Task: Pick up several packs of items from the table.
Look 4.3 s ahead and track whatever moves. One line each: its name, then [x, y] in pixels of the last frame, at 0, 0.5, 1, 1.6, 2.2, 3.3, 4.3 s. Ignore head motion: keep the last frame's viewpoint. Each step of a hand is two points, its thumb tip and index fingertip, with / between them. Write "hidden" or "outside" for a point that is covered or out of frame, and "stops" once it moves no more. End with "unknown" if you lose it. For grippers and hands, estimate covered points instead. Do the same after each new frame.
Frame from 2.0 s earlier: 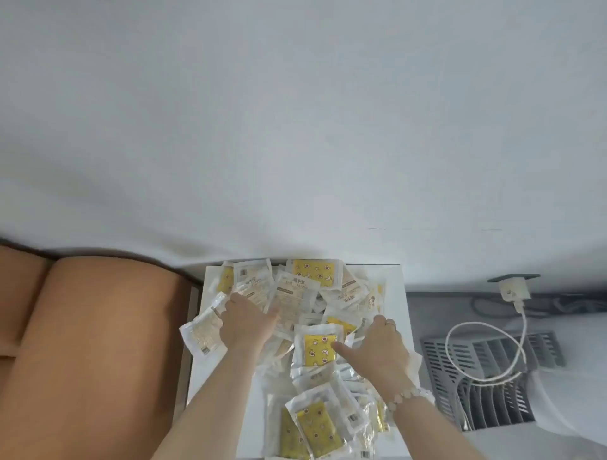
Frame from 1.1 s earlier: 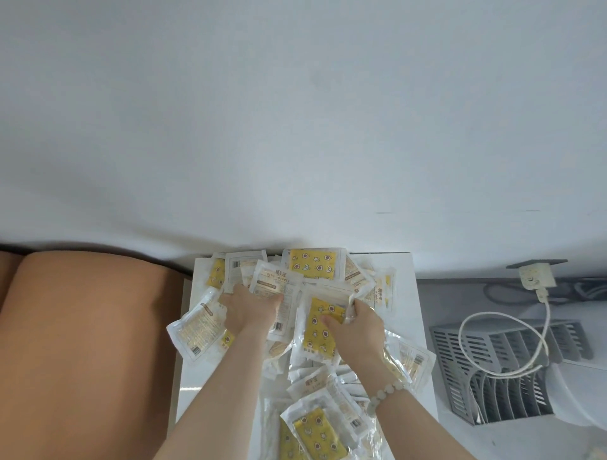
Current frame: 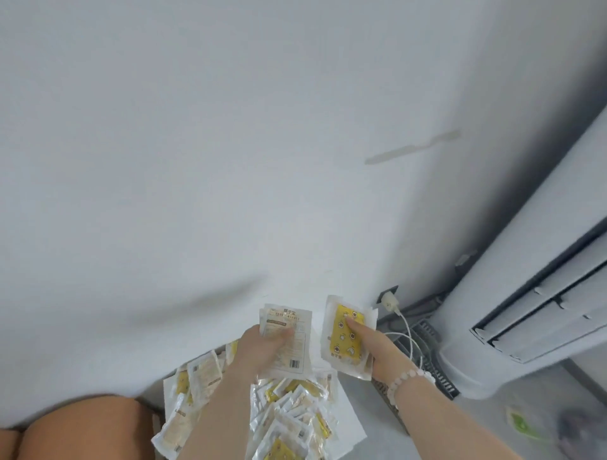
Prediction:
stack of white printed packs: [286, 340] [387, 444] outside hidden hidden hidden hidden
pair of yellow patterned packs: [347, 335] outside hidden hidden hidden hidden hidden
left hand: [293, 328]/[288, 335] [408, 440]/[387, 431] outside unknown
right hand: [340, 321]/[339, 332] outside outside unknown

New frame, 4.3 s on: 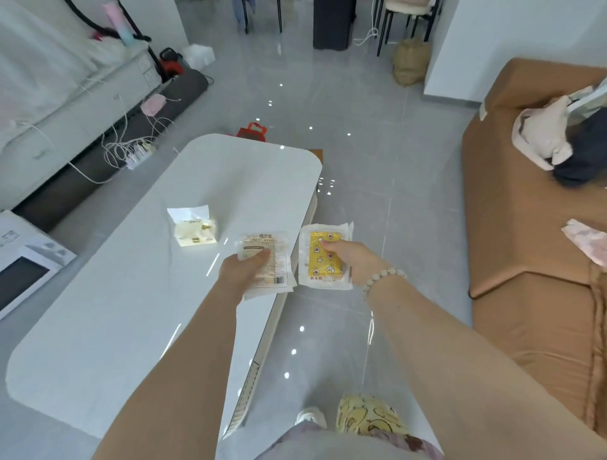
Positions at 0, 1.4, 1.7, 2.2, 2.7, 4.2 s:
stack of white printed packs: [266, 263] [241, 283] [239, 277] [235, 267] [233, 269] [241, 274]
pair of yellow patterned packs: [325, 256] [251, 254] [253, 255] [256, 251] stops
left hand: [270, 251]/[265, 256] [236, 276]/[236, 282] [234, 271]/[235, 273] [230, 260]/[232, 264] [228, 264]/[230, 264] [235, 269]/[238, 271]
right hand: [313, 244]/[318, 250] [251, 259]/[254, 259] [255, 255]/[256, 249] [302, 252]/[307, 248] [295, 277]/[297, 274] [309, 286]/[313, 284]

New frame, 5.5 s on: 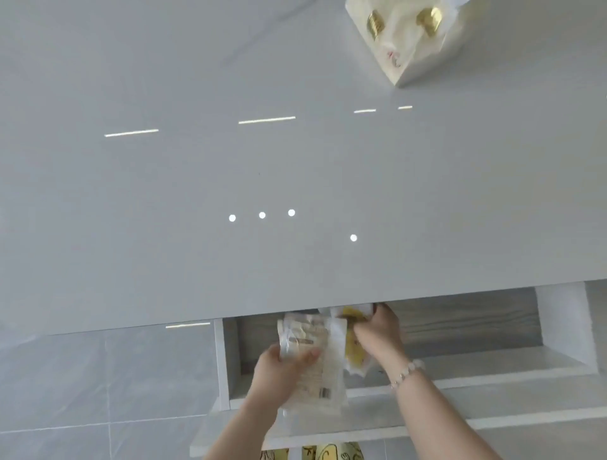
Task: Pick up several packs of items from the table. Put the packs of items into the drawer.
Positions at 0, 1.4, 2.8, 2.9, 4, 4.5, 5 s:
stack of white printed packs: [313, 360] [275, 356] hidden hidden hidden hidden hidden
pair of yellow patterned packs: [354, 338] [315, 362] hidden hidden hidden hidden hidden
left hand: [318, 346]/[307, 349] [274, 344]/[267, 341] unknown
right hand: [346, 319]/[352, 313] [320, 351]/[336, 328] unknown

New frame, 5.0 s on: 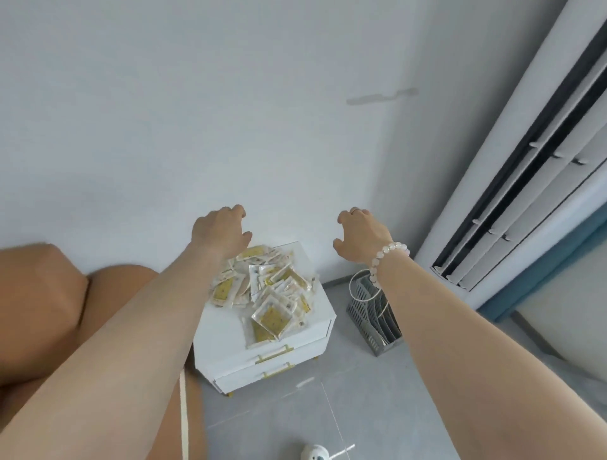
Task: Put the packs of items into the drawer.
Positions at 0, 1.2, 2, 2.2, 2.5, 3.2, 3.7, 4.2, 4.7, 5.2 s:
bunch of white and yellow packs: hidden [219, 262] [228, 273] [227, 276] [222, 275] [246, 225] [285, 212] [404, 272] outside hidden
bunch of yellow patterned packs: [273, 317] [273, 317] [271, 314] [272, 314] [272, 299] [275, 217] [319, 212] [445, 310] outside hidden
left hand: [249, 225]/[242, 207] [238, 292]/[220, 258] [241, 292]/[230, 268] [239, 284]/[230, 272] [225, 280]/[226, 266] [246, 214]/[238, 225] [286, 197]/[276, 205] [414, 268]/[411, 268] outside unknown
right hand: [340, 231]/[342, 215] [264, 310]/[288, 280] [267, 309]/[277, 298] [268, 308]/[277, 303] [268, 298]/[276, 295] [271, 217]/[276, 222] [315, 204]/[326, 214] [442, 297]/[450, 304] outside unknown

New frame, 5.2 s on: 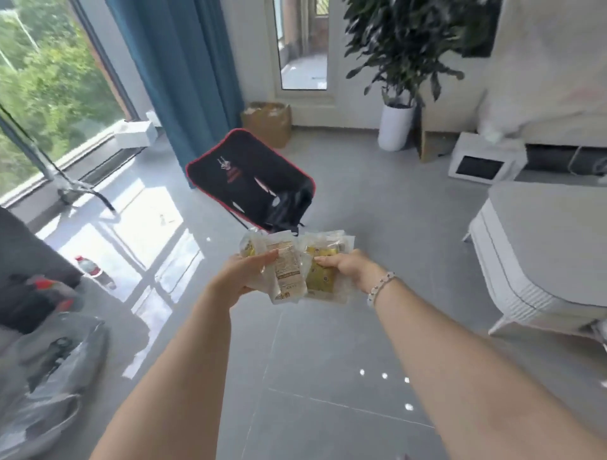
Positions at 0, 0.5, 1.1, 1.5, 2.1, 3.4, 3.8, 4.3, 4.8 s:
bunch of white and yellow packs: [278, 267] [455, 214] outside outside outside outside outside outside outside
bunch of yellow patterned packs: [324, 267] [493, 245] outside outside outside outside outside outside outside
left hand: [280, 251]/[273, 255] [449, 218]/[442, 222] outside outside outside outside outside outside outside
right hand: [311, 262]/[317, 264] [476, 236]/[482, 248] outside outside outside outside outside outside outside

